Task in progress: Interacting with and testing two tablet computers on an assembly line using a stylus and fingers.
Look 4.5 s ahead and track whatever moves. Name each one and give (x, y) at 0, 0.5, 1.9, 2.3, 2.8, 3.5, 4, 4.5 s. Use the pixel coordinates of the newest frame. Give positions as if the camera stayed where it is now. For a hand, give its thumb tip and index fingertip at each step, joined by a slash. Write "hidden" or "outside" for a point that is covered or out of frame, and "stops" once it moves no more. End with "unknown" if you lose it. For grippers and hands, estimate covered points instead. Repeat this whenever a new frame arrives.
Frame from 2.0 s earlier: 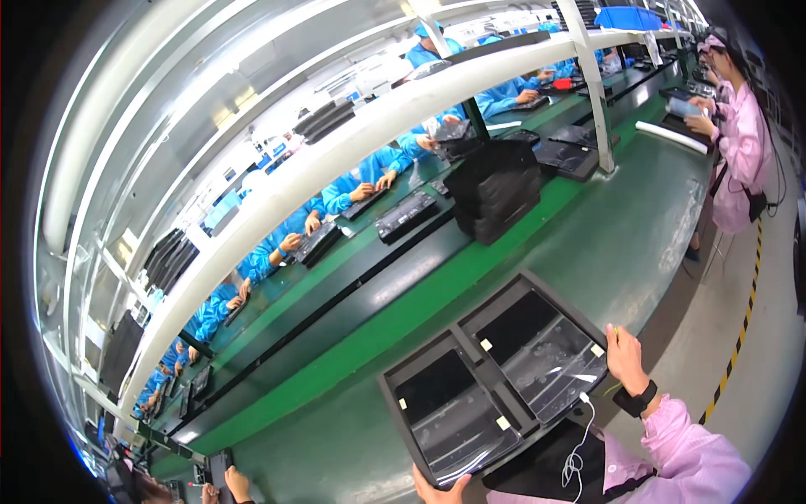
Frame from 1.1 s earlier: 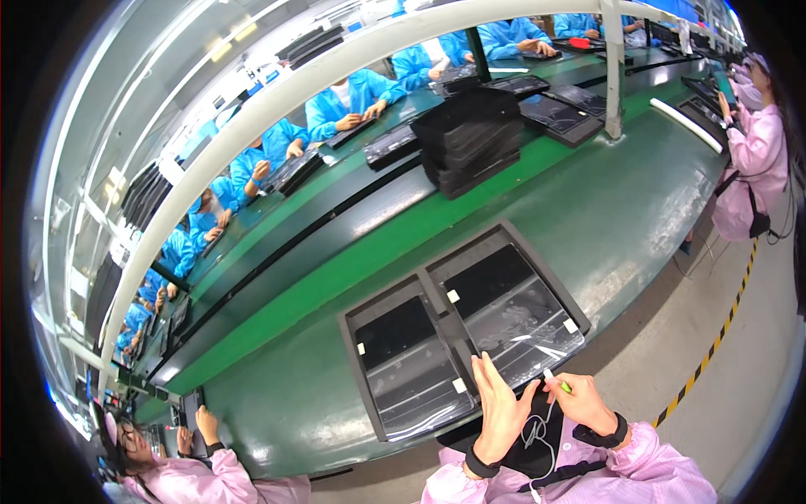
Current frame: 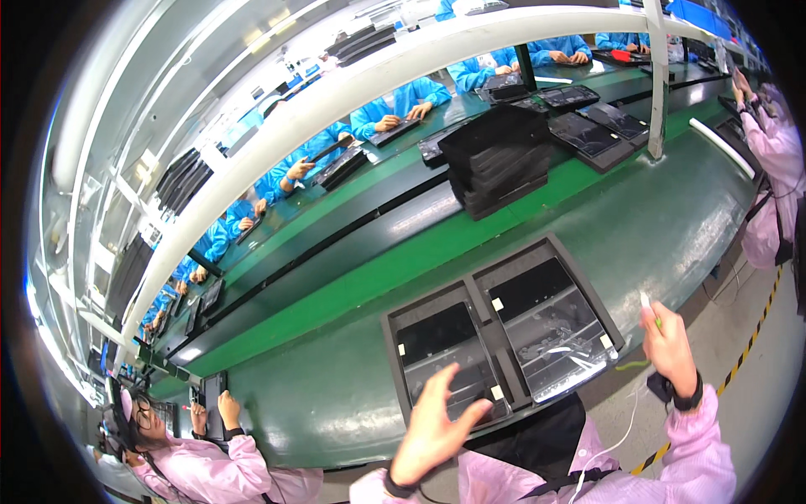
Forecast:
dark foam tray with two tablets: (500, 335) (500, 335) (500, 335) (500, 335) (500, 335) (500, 335) (408, 375) (280, 385)
white earphone cable: (626, 422) (592, 350) (600, 360) (581, 416) (568, 422) (584, 420) (540, 440) (510, 439)
short green adapter cable: (655, 328) (619, 341) (581, 264) (631, 333) (598, 351) (642, 350) (594, 373) (537, 393)
left hand: (487, 403)/(453, 362) (474, 318)/(449, 306) (461, 323)/(438, 309) (416, 435)/(398, 420) (455, 440)/(443, 426) (406, 433)/(398, 426) (325, 447)/(326, 446) (423, 426)/(402, 404)
right hand: (645, 308)/(645, 328) (561, 260)/(570, 274) (566, 271)/(583, 285) (615, 329)/(621, 335) (589, 364)/(588, 357) (630, 329)/(631, 345) (522, 397)/(529, 400) (523, 384)/(522, 389)

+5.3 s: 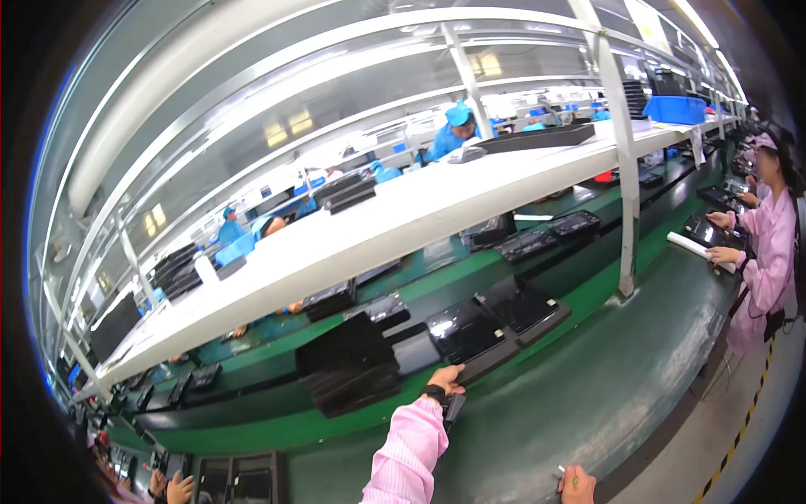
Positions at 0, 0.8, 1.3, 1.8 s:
dark foam tray with two tablets: (495, 325) (490, 340) (451, 426) (424, 492)
white earphone cable: (559, 474) outside outside outside
left hand: (465, 364)/(461, 370) (474, 382)/(472, 387) (440, 488)/(435, 495) outside
right hand: (569, 470)/(565, 475) (574, 464)/(571, 474) (580, 463)/(577, 468) (561, 484)/(561, 485)

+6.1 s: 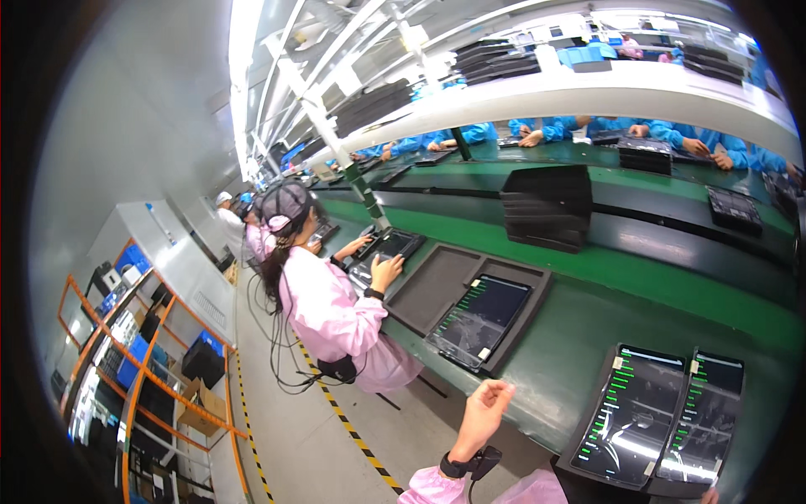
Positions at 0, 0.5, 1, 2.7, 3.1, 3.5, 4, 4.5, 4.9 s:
short green adapter cable: hidden outside outside outside (659, 501) (663, 500) (664, 500) (665, 503) (676, 499)
left hand: (510, 388)/(509, 388) (577, 420)/(572, 382) (629, 360)/(618, 334) (703, 367)/(686, 334) (718, 358)/(691, 353) (717, 369)/(698, 350) (711, 400)/(704, 354) (703, 413)/(706, 355) (687, 427)/(706, 359)

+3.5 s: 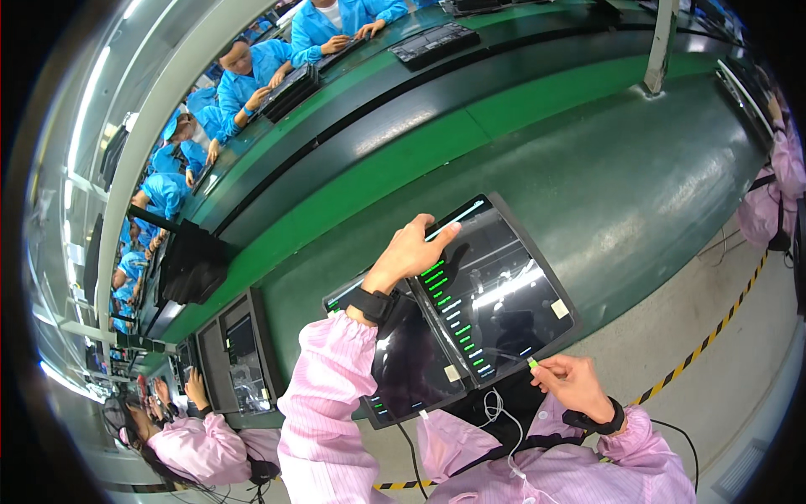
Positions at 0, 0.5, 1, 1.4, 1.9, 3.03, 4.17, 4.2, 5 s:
white earphone cable: (492, 408) (492, 408) (492, 408) (492, 408) (492, 408) (499, 409) (476, 413) stops
left hand: (454, 225)/(426, 221) (474, 259)/(434, 220) (479, 276)/(437, 218) (477, 298)/(441, 221) (348, 332)/(318, 309) (367, 376)/(356, 359) (420, 413)/(368, 370) (420, 413)/(370, 370) (400, 393)/(372, 363)
right hand: (536, 371)/(536, 369) (535, 365)/(531, 366) (538, 359)/(536, 364) (551, 395)/(548, 384) (518, 488)/(497, 487) (507, 458)/(492, 455) (572, 295)/(578, 277) (574, 294)/(579, 277) (579, 289)/(575, 280)

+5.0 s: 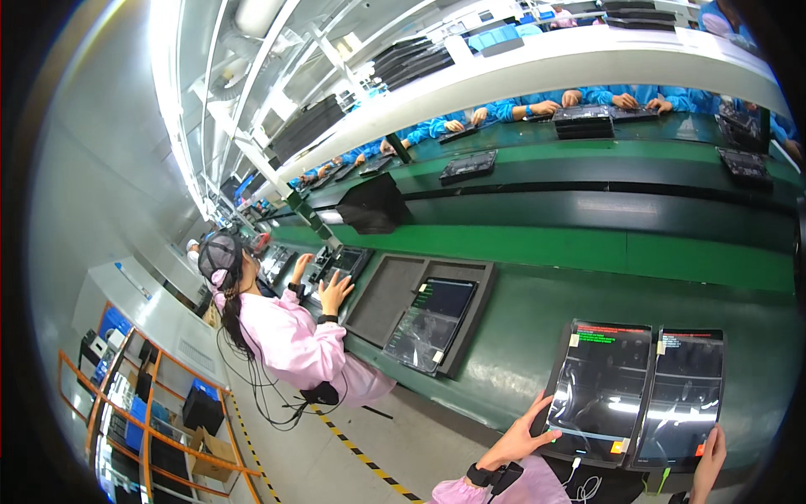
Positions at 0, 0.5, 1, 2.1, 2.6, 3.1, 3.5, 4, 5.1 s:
left hand: (557, 434)/(551, 395) (547, 435)/(548, 395) (543, 406)/(544, 383) (544, 411)/(545, 390) (543, 412)/(543, 391) (543, 413)/(544, 390) (542, 413)/(544, 390) (548, 418)/(545, 392) (547, 453)/(534, 403)

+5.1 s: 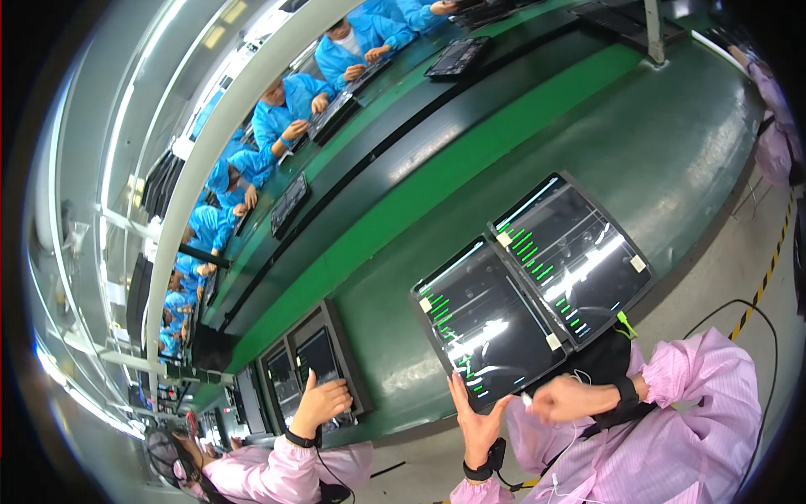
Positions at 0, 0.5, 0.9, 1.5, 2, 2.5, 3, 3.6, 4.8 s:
white earphone cable: (567, 397) (612, 361) (606, 361) (617, 374) (599, 414) (577, 425) (576, 424) (579, 419) (606, 375)
short green adapter cable: (626, 325) (611, 323) (612, 326) (617, 330) (567, 386) (527, 395) (525, 394) (530, 387) (542, 398)
left hand: (505, 398)/(448, 378) (559, 368)/(512, 343) (598, 332)/(545, 312) (600, 332)/(548, 313) (484, 348)/(443, 326) (416, 305)/(398, 295) (421, 297)/(404, 283) (430, 304)/(406, 285) (464, 298)/(432, 262)
right hand: (528, 409)/(536, 416) (619, 332)/(637, 329) (617, 331)/(627, 336) (622, 337)/(637, 345) (574, 396)/(583, 392) (528, 408)/(557, 403) (526, 404)/(540, 403) (531, 397)/(538, 398) (625, 338)/(625, 351)

